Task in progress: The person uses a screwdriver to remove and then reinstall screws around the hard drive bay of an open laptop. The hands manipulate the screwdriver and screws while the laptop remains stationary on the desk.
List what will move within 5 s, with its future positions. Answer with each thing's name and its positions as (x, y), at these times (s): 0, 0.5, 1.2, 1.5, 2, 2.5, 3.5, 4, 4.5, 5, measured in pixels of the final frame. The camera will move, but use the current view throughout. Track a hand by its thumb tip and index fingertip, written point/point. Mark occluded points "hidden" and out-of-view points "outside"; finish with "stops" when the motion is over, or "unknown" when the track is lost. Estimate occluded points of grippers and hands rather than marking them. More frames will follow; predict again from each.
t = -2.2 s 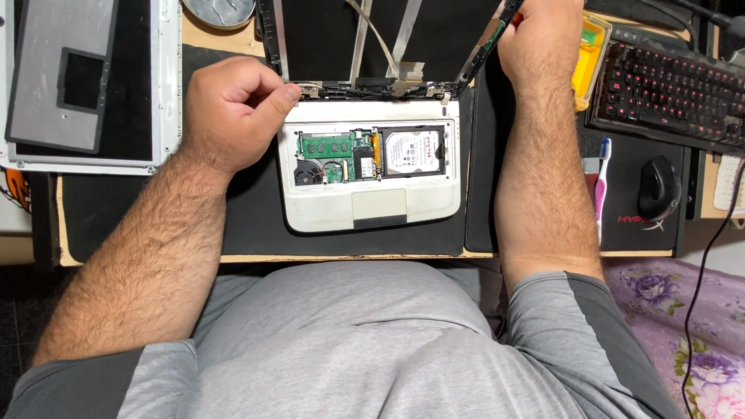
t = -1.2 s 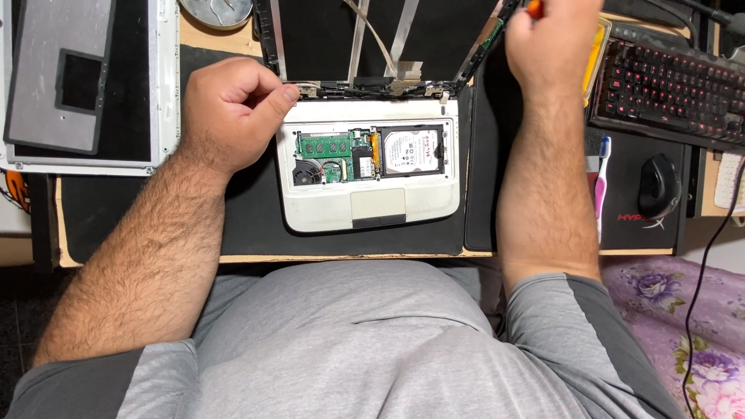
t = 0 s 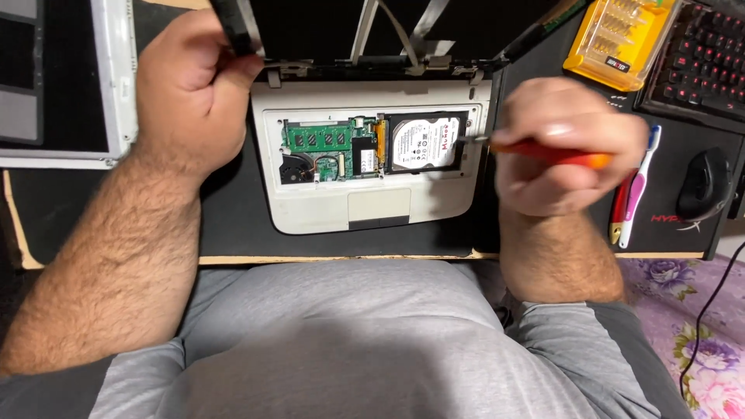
red and orange screwdriver: (538, 150) (480, 122) (604, 77) (506, 105) (512, 99) (515, 95) (533, 101) (542, 103) (558, 104) (550, 89)
open laptop's black lid: (384, 31) (382, 31) (379, 33) (381, 33) (387, 28) (394, 33) (358, 53) (363, 49) (364, 42) (357, 36)
left hand: (248, 56)/(255, 39) (253, 53)/(255, 42) (253, 45)/(254, 32) (238, 34)/(242, 42) (257, 54)/(265, 38) (262, 54)/(272, 47) (234, 41)/(232, 29) (240, 38)/(243, 37) (256, 47)/(243, 26) (251, 62)/(246, 43)
right hand: (574, 181)/(551, 133) (520, 131)/(503, 109) (678, 65)/(672, 48) (541, 86)/(534, 79) (548, 80)/(541, 73) (558, 77)/(556, 69) unknown

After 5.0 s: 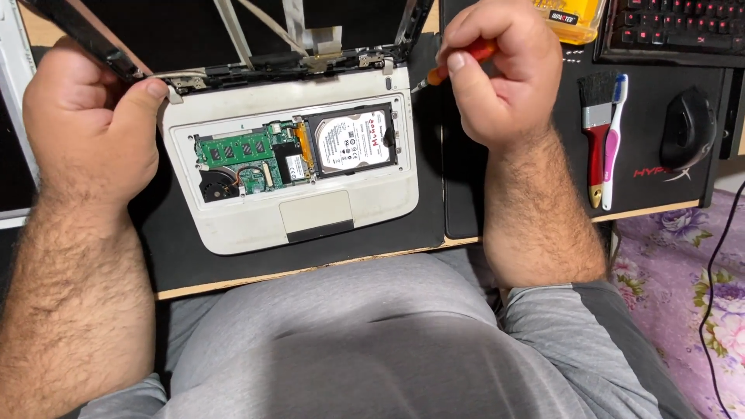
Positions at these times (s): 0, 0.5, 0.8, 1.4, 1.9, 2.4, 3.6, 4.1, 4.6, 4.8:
red and orange screwdriver: (456, 63) (458, 43) (454, 33) (477, 71) (467, 111) (427, 139) (417, 156) (415, 148) (408, 153) (409, 157)
left hand: (154, 83)/(141, 65) (148, 77)/(123, 66) (145, 83)/(124, 72) (119, 108)/(54, 82) (357, 170)/(359, 144) (377, 161)/(359, 142) (399, 140)/(405, 142) (405, 142)/(417, 135) (412, 151)/(419, 132) (410, 144)/(408, 138)
right hand: (454, 51)/(457, 42) (438, 28)/(440, 27) (435, 20)/(440, 29) (469, 49)/(474, 28) (453, 109)/(490, 89) (412, 128)/(426, 118) (441, 149)/(420, 138) (434, 147)/(417, 129) (429, 152)/(415, 134) (429, 162)/(409, 139)

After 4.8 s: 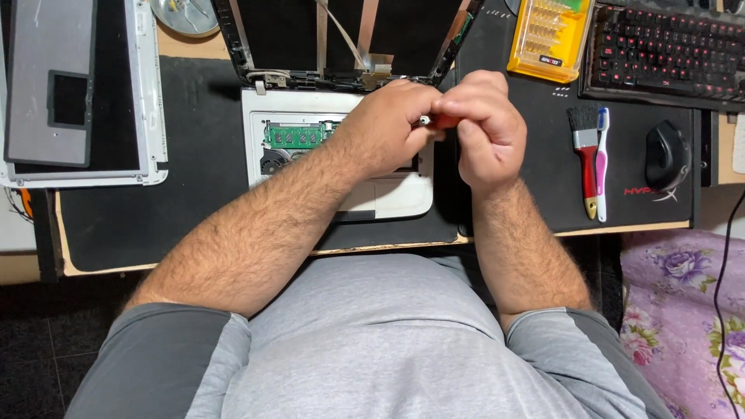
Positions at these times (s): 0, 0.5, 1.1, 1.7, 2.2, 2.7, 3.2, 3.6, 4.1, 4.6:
right hand: (457, 121)/(443, 107) (456, 124)/(442, 110) (443, 132)/(439, 113) (442, 129)/(438, 112) (443, 131)/(438, 116) (447, 128)/(440, 113) (452, 123)/(440, 104) (455, 118)/(442, 101) (443, 120)/(447, 102) (449, 120)/(449, 101)

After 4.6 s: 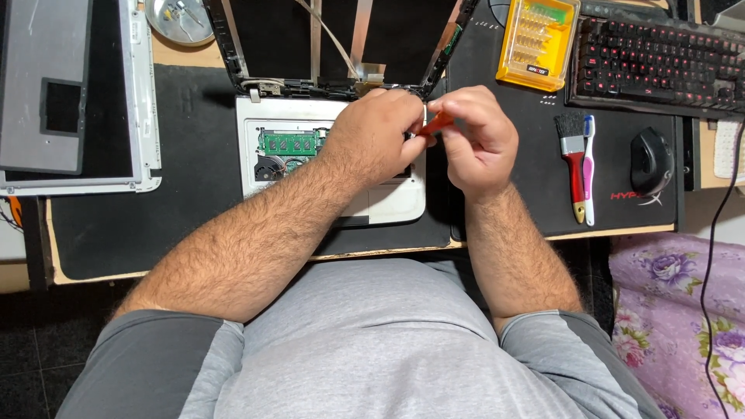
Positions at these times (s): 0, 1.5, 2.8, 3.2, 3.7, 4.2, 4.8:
left hand: (423, 137)/(417, 127) (400, 141)/(395, 135) stops
right hand: (440, 127)/(439, 109) (448, 130)/(442, 109) (436, 133)/(425, 114) stops

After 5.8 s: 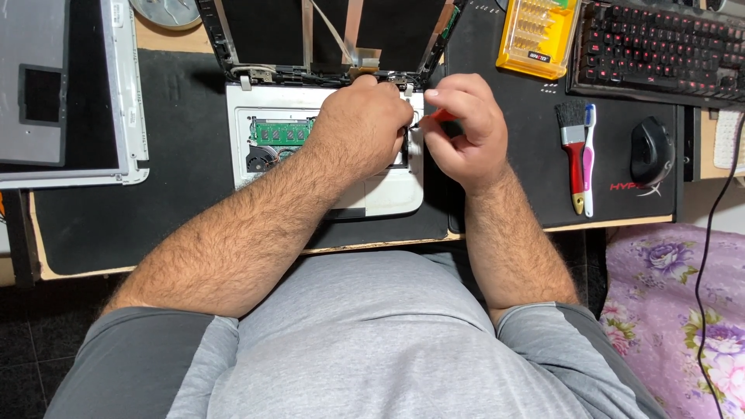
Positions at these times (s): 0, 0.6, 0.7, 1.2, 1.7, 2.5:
left hand: (402, 134)/(395, 126) (401, 129)/(395, 125) (400, 129)/(394, 124) (401, 128)/(395, 125) (413, 129)/(401, 126) (431, 124)/(429, 125)
right hand: (432, 113)/(428, 94) (439, 122)/(431, 98) (446, 122)/(438, 98) (446, 120)/(439, 101) (450, 116)/(454, 105) (425, 117)/(427, 114)

